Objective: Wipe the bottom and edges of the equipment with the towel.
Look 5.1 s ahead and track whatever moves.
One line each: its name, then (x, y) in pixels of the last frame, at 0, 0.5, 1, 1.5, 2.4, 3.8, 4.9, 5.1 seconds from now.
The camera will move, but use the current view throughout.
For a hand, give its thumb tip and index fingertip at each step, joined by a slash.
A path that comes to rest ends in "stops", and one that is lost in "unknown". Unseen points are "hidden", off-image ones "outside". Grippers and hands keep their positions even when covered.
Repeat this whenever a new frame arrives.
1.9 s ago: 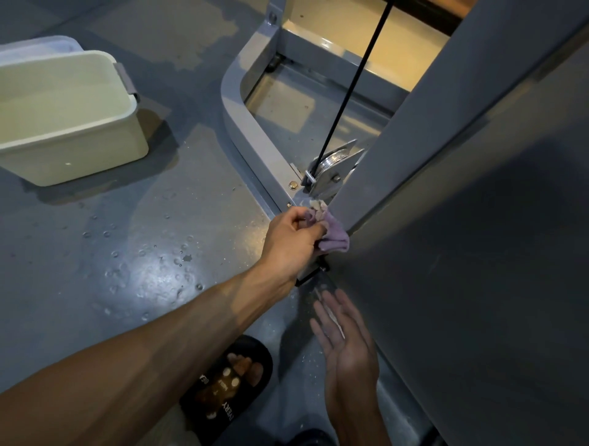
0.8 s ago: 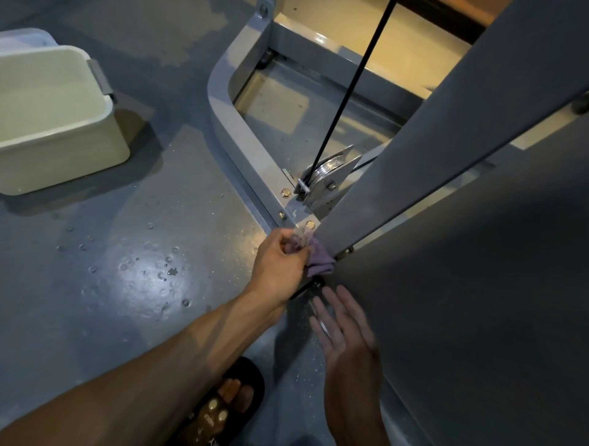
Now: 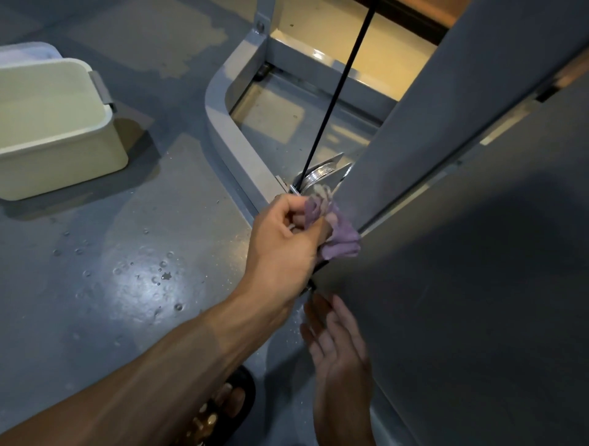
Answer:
small purple towel: (335, 226) (351, 210) (330, 241) (335, 239) (449, 144) (383, 185) outside outside
left hand: (331, 220)/(326, 215) (348, 206)/(338, 201) (332, 236)/(326, 231) (342, 230)/(328, 232) (462, 141)/(440, 139) (366, 181)/(383, 184) outside outside
right hand: (326, 316)/(326, 295) (325, 313)/(324, 293) (326, 307)/(324, 286) (318, 306)/(320, 287) unknown

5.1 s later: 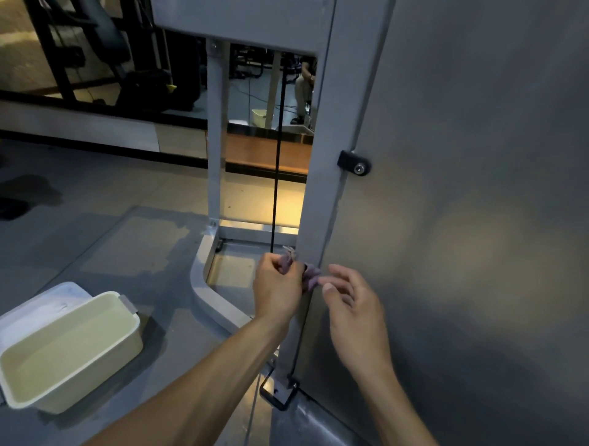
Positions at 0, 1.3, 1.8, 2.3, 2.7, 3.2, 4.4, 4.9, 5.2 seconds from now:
small purple towel: (301, 269) (314, 247) (315, 227) (321, 209) (327, 191) (328, 178) (303, 164) (344, 142) (354, 148)
left hand: (300, 259)/(293, 266) (312, 245)/(305, 246) (314, 221)/(308, 224) (320, 202)/(312, 205) (327, 185)/(318, 186) (329, 169)/(320, 170) (305, 161)/(299, 157) (321, 143)/(337, 135) (328, 152)/(351, 145)
right hand: (329, 285)/(326, 267) (348, 274)/(345, 261) (344, 272)/(342, 258) (337, 261)/(337, 246) (335, 256)/(328, 242) (338, 248)/(329, 234) (343, 249)/(337, 238) (353, 259)/(339, 240) (353, 259)/(344, 242)

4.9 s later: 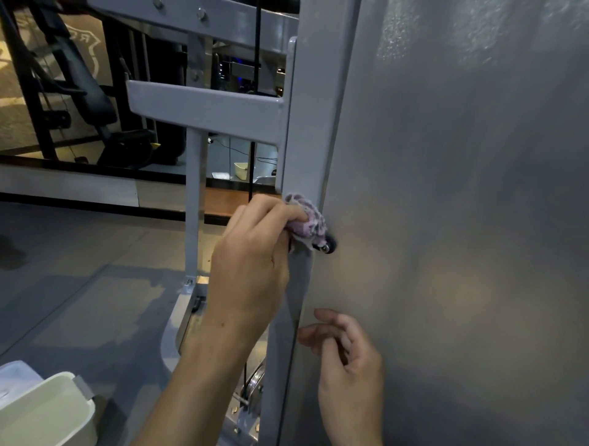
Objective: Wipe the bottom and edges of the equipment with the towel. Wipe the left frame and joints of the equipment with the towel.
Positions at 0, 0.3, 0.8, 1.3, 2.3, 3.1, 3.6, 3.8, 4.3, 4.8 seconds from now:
small purple towel: (308, 223) (318, 230) (317, 241) (301, 292) (282, 357) (254, 350) (247, 387) (266, 371) (284, 305) (286, 154)
left hand: (285, 226)/(301, 217) (293, 234)/(315, 228) (291, 251)/(312, 244) (314, 304)/(312, 286) (251, 299)/(264, 304) (242, 361)/(244, 298) (234, 385)/(247, 355) (254, 363)/(261, 357) (280, 328)/(279, 321) (270, 302)/(268, 267)
right hand: (327, 340)/(312, 318) (327, 341)/(316, 321) (313, 336)/(302, 319) (314, 309)/(301, 296) (326, 360)/(301, 364) (266, 340)/(272, 318) (234, 408)/(254, 355) (272, 389)/(284, 366) (277, 308)/(276, 292) (287, 149)/(301, 138)

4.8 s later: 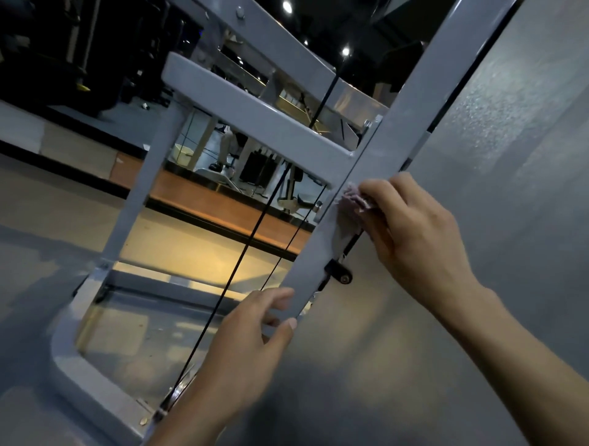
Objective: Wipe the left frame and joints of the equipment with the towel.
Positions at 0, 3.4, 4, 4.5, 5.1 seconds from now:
small purple towel: (352, 201) (381, 128) (341, 221) (327, 237) (341, 164)
right hand: (361, 200)/(366, 193) (399, 107)/(396, 102) (354, 193)/(355, 196) (343, 207)/(341, 211) (359, 139)/(356, 148)

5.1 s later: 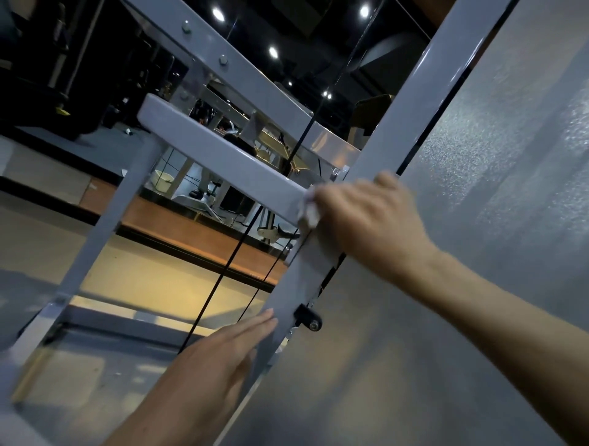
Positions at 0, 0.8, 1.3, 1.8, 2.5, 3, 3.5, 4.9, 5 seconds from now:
small purple towel: (309, 211) (275, 241) (245, 271) (230, 306) (264, 244) (301, 216) (296, 228) (287, 246) (288, 249)
left hand: (258, 345)/(288, 305) (221, 329)/(254, 295) (228, 275)/(244, 273) (234, 303)/(237, 296) (269, 245)/(263, 242) (300, 214)/(294, 207) (296, 237)/(309, 220) (287, 253)/(298, 232) (287, 254)/(296, 233)
right hand: (325, 189)/(324, 195) (275, 236)/(295, 239) (249, 255)/(254, 257) (242, 291)/(245, 294) (315, 281)/(313, 270) (309, 276)/(309, 267) (307, 276)/(300, 265) (302, 274)/(298, 264) (302, 274)/(298, 264)

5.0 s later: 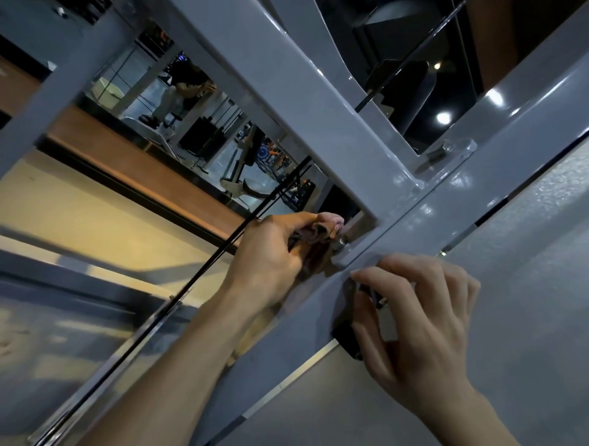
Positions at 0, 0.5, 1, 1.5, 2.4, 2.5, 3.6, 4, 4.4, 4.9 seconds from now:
small purple towel: (318, 233) (301, 283) (337, 281) (326, 218) (282, 261) (283, 264) (303, 264) (260, 303) (271, 299) (257, 313)
left hand: (316, 239)/(336, 215) (314, 287)/(328, 283) (326, 275)/(347, 247) (328, 225)/(333, 226) (283, 272)/(295, 254) (283, 274)/(295, 258) (299, 270)/(314, 248) (262, 314)/(279, 282) (277, 303)/(268, 321) (282, 291)/(277, 302)
right hand: (366, 285)/(362, 271) (365, 286)/(363, 272) (368, 285)/(364, 270) (367, 287)/(361, 271) (354, 290)/(351, 274) (355, 291)/(351, 274) (355, 293)/(352, 276) (357, 293)/(353, 275) (352, 296)/(350, 276) (352, 296)/(351, 274)

